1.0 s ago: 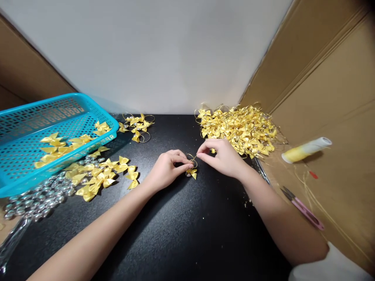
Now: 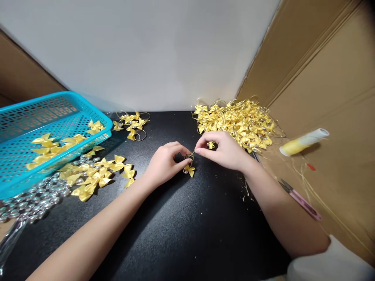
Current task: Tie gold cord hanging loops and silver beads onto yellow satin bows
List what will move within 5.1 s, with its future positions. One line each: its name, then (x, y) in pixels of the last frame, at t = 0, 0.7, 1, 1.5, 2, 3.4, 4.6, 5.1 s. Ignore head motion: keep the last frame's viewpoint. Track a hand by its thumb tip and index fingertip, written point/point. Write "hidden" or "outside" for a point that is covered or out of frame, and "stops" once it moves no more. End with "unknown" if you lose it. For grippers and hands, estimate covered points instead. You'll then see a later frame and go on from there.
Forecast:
length of gold cord: (192, 155) (191, 154) (189, 154) (190, 159) (192, 156) (197, 153) (190, 161) (189, 162)
right hand: (197, 151)/(197, 154) (198, 164)/(198, 160) (190, 162)/(193, 164) (194, 159)/(194, 164) (197, 155)/(198, 159) (204, 148)/(204, 152) (192, 162)/(192, 167) (192, 161)/(193, 166)

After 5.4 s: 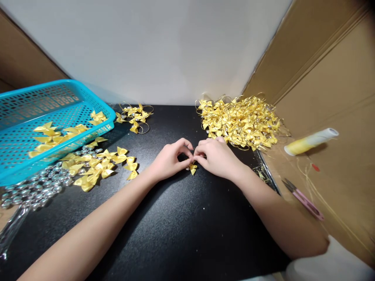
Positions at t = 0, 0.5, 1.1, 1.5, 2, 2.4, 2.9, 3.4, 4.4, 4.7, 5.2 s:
left hand: (195, 160)/(192, 153) (191, 162)/(191, 156) (189, 162)/(187, 161) (187, 159)/(190, 158) (190, 160)/(189, 156) (190, 162)/(191, 158) (190, 160)/(191, 156) (189, 163)/(191, 157) (190, 162)/(188, 163) (190, 164)/(189, 167) (190, 166)/(190, 169)
right hand: (196, 157)/(196, 161) (197, 155)/(196, 160) (199, 152)/(200, 157) (199, 153)/(198, 158) (197, 153)/(197, 158) (197, 153)/(195, 158) (197, 153)/(195, 157) (197, 152)/(197, 156) (197, 148)/(198, 153) stops

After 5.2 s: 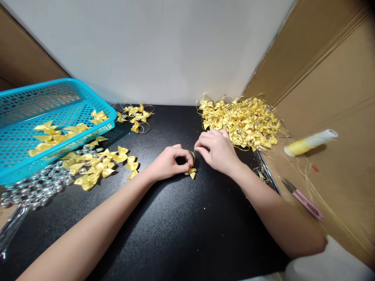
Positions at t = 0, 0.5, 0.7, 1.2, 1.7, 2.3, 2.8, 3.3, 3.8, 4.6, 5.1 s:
yellow satin bow with bead and gold loop: (192, 172) (191, 171) (191, 171) (192, 168) (193, 169) (197, 177) (197, 177) (197, 177) (197, 177) (195, 178) (201, 167)
pink thread snips: (303, 200) (303, 200) (303, 200) (303, 200) (305, 193) (300, 199) (210, 180) (208, 179) (234, 177) (293, 189) (293, 189)
length of gold cord: (193, 154) (193, 154) (193, 154) (196, 151) (206, 152) stops
left hand: (190, 166)/(190, 169) (191, 166)/(186, 158) (190, 163)/(186, 157) (192, 163)/(186, 156) (192, 166)/(191, 169) (198, 174)/(200, 175) (198, 176)/(201, 175) (197, 177)/(201, 175) (198, 175)/(201, 174) (193, 171)/(189, 177) (196, 176)/(191, 168)
right hand: (197, 147)/(197, 152) (197, 147)/(197, 152) (198, 147)/(198, 153) (200, 145)/(201, 149) (286, 187)/(288, 185) (293, 196)/(294, 199) (215, 182)/(213, 185) (213, 181)/(211, 185) (238, 178)/(232, 177) (243, 184)/(243, 175) (210, 170)/(205, 172)

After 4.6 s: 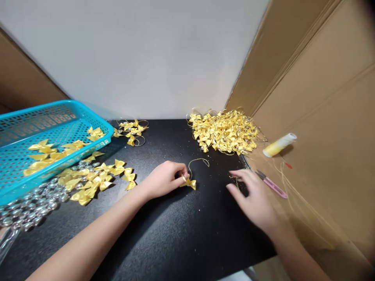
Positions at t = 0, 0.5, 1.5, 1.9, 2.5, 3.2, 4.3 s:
yellow satin bow with bead and gold loop: (189, 183) (193, 171) (193, 175) (192, 174) (194, 178) (192, 168) (193, 174)
left hand: (187, 177)/(184, 182) (189, 180)/(184, 173) (191, 179)/(185, 189) (188, 174)/(181, 189) (195, 184)/(188, 191) (194, 175)/(194, 185) (190, 176)/(185, 189)
right hand: (230, 184)/(230, 176) (201, 173)/(196, 174) (197, 178)/(194, 181) (201, 174)/(202, 187) (198, 178)/(200, 190) (195, 179)/(192, 175) (195, 178)/(196, 184)

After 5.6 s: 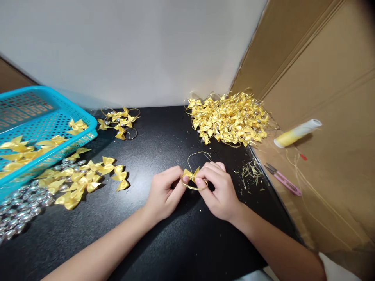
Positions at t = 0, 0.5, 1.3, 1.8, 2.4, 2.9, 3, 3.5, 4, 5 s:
left hand: (188, 176)/(180, 193) (188, 177)/(181, 194) (189, 177)/(183, 193) (185, 178)/(180, 182) (189, 182)/(193, 181) (190, 182)/(194, 178) (189, 180)/(195, 178) (188, 175)/(190, 178) (186, 181)/(184, 184) (185, 179)/(183, 183)
right hand: (198, 178)/(199, 188) (197, 177)/(197, 184) (199, 176)/(202, 188) (200, 179)/(196, 185) (198, 179)/(196, 183) (193, 182)/(193, 184) (198, 176)/(194, 184) (198, 176)/(197, 186) (194, 180)/(194, 191) (192, 184)/(194, 189)

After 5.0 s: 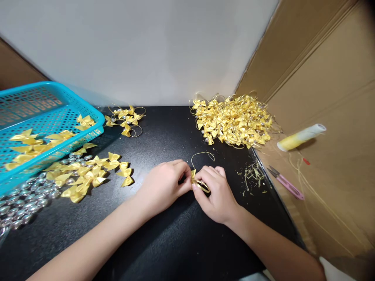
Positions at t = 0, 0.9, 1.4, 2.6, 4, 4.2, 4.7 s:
left hand: (189, 178)/(187, 182) (191, 177)/(187, 183) (189, 177)/(189, 182) (188, 180)/(186, 186) (191, 184)/(190, 190) (193, 183)/(191, 187) (196, 177)/(192, 184)
right hand: (196, 183)/(197, 188) (197, 180)/(196, 185) (198, 177)/(195, 183) (197, 179)/(191, 184) (198, 180)/(194, 186) (199, 179)/(196, 183) (199, 179)/(205, 170)

